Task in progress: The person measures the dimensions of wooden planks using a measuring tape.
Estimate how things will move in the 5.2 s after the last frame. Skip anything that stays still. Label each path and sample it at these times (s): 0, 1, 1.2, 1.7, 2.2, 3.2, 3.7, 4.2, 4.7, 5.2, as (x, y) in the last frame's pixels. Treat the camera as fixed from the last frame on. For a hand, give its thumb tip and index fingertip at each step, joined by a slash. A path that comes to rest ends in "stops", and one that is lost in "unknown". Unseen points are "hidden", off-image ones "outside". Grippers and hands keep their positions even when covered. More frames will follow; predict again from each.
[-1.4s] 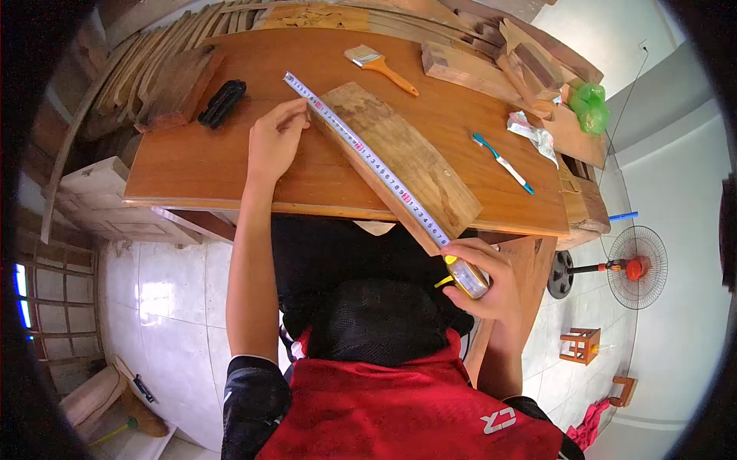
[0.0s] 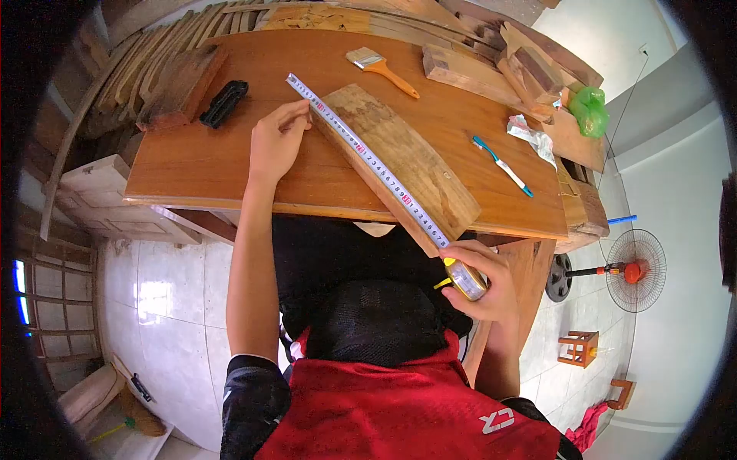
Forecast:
yellow tape measure: (465, 278) (488, 270) (482, 275) (469, 278) (462, 282) (471, 278) stops
left hand: (299, 118)/(306, 103) (310, 118)/(308, 110) (303, 115)/(301, 112) (310, 112)/(306, 100) (369, 105)/(349, 85) (369, 112)/(347, 87) stops
right hand: (446, 292)/(445, 252) (467, 280)/(476, 247) (460, 284)/(468, 250) (448, 286)/(457, 253) (440, 292)/(448, 255) (451, 296)/(463, 251) (449, 297)/(460, 252) stops

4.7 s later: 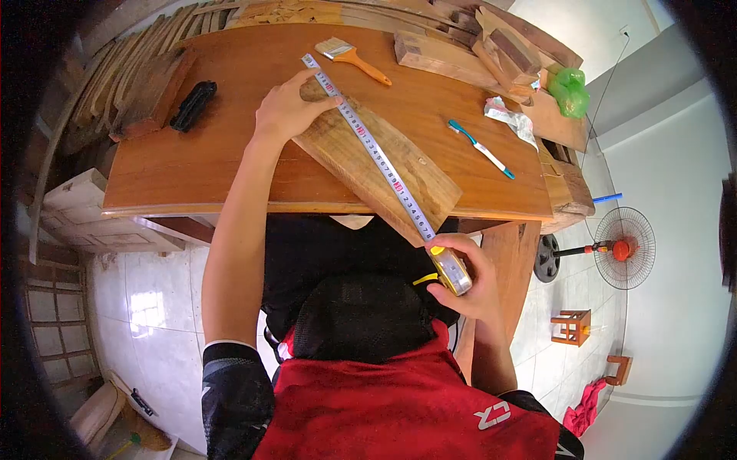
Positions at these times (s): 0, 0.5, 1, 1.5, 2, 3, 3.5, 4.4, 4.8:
yellow tape measure: (450, 269) (451, 268) (457, 262) (505, 189) (494, 186) (492, 192) stops
left hand: (341, 104)/(311, 74) (341, 105)/(313, 75) (339, 104)/(312, 75) (261, 118)/(257, 97) (259, 99)/(216, 89) (273, 104)/(254, 88) stops
right hand: (428, 288)/(438, 242) (428, 289)/(438, 242) (437, 287)/(446, 238) (501, 211)/(492, 175) (489, 197)/(481, 170) (485, 199)/(483, 176) (493, 208)/(488, 181) (505, 210)/(486, 181) (505, 211)/(485, 181)

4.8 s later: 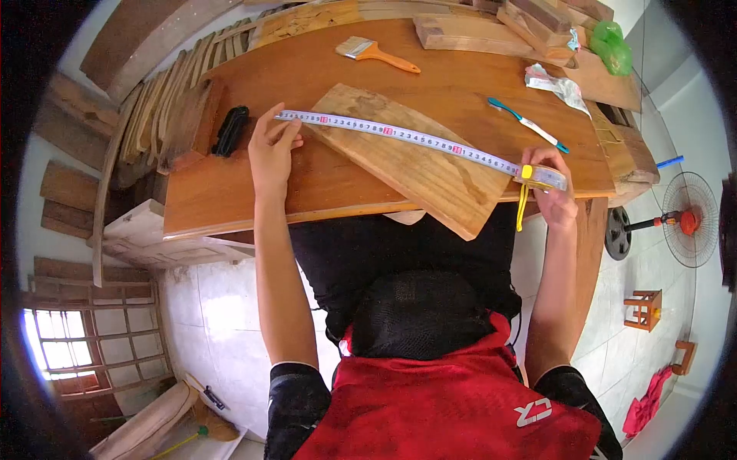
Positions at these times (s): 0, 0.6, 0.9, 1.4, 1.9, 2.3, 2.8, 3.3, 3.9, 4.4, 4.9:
yellow tape measure: (542, 178) (538, 186) (539, 186) (538, 184) (537, 183) (536, 184) (537, 184) (535, 184) (536, 185) (512, 219) (517, 221)
left hand: (298, 121)/(285, 106) (299, 121)/(287, 106) (297, 120)/(285, 105) (295, 120)/(284, 105) (295, 118)/(283, 106) (296, 119)/(283, 107) (298, 118)/(283, 106) (298, 119)/(283, 106) (296, 121)/(276, 102) (297, 121)/(285, 106) (272, 130)/(250, 112)
right hand: (555, 194)/(533, 161) (557, 183)/(531, 170) (557, 181)/(532, 167) (574, 185)/(528, 167) (570, 185)/(528, 166) (570, 184)/(528, 166) (570, 184)/(528, 167) (568, 183)/(528, 166) (565, 190)/(529, 168) (505, 214)/(515, 193) (516, 211)/(522, 194)

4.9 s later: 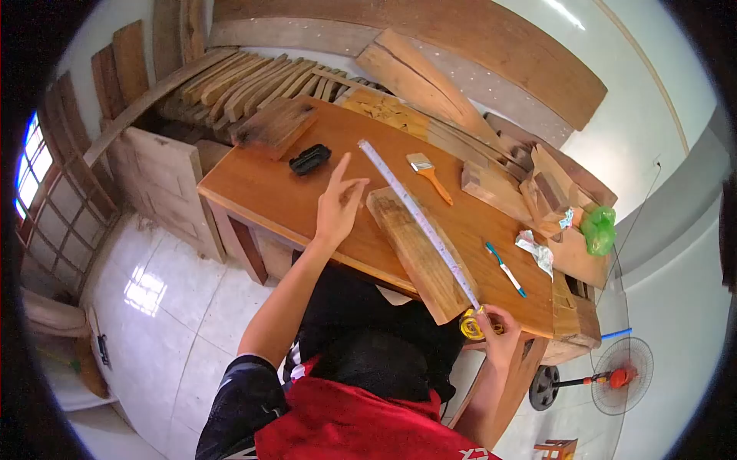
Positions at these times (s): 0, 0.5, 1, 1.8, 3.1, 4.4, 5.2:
yellow tape measure: (477, 324) (483, 346) (456, 358) (455, 344) (493, 311) stops
left hand: (364, 186)/(355, 164) (391, 231)/(384, 194) (385, 245)/(369, 213) (332, 244)/(335, 239) (345, 232)/(341, 230) (343, 230)/(340, 235) (342, 230)/(338, 238)
right hand: (479, 317)/(486, 308) (507, 333)/(493, 330) (483, 329)/(465, 332) (484, 317)/(463, 318) (488, 309)/(499, 296) (499, 313)/(505, 304) (502, 312)/(502, 304)

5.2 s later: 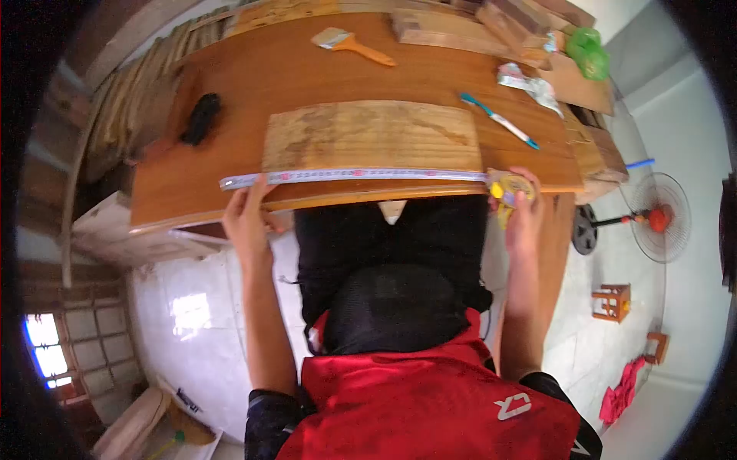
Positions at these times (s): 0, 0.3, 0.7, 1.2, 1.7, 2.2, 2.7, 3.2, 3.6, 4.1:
light wooden plank: (372, 138) (372, 138) (372, 138) (372, 138) (372, 138) (378, 140) (395, 124) (387, 108) stops
yellow tape measure: (510, 190) (512, 190) (511, 190) (511, 193) (517, 217) (516, 181) (560, 160) (537, 129) (536, 118) (545, 110)
left hand: (258, 177)/(265, 185) (257, 177)/(264, 182) (257, 175)/(265, 183) (254, 177)/(264, 185) (265, 168)/(254, 148) (267, 185)/(248, 155) (251, 165)/(243, 139) (269, 139)/(262, 115) (276, 130)/(272, 110) (261, 116)/(259, 101)
right hand: (516, 186)/(513, 171) (511, 188)/(513, 172) (514, 188)/(513, 172) (516, 192)/(513, 175) (516, 218)/(509, 200) (510, 180)/(515, 164) (562, 163)/(555, 141) (525, 124)/(532, 106) (521, 114)/(528, 98) (530, 110)/(537, 93)

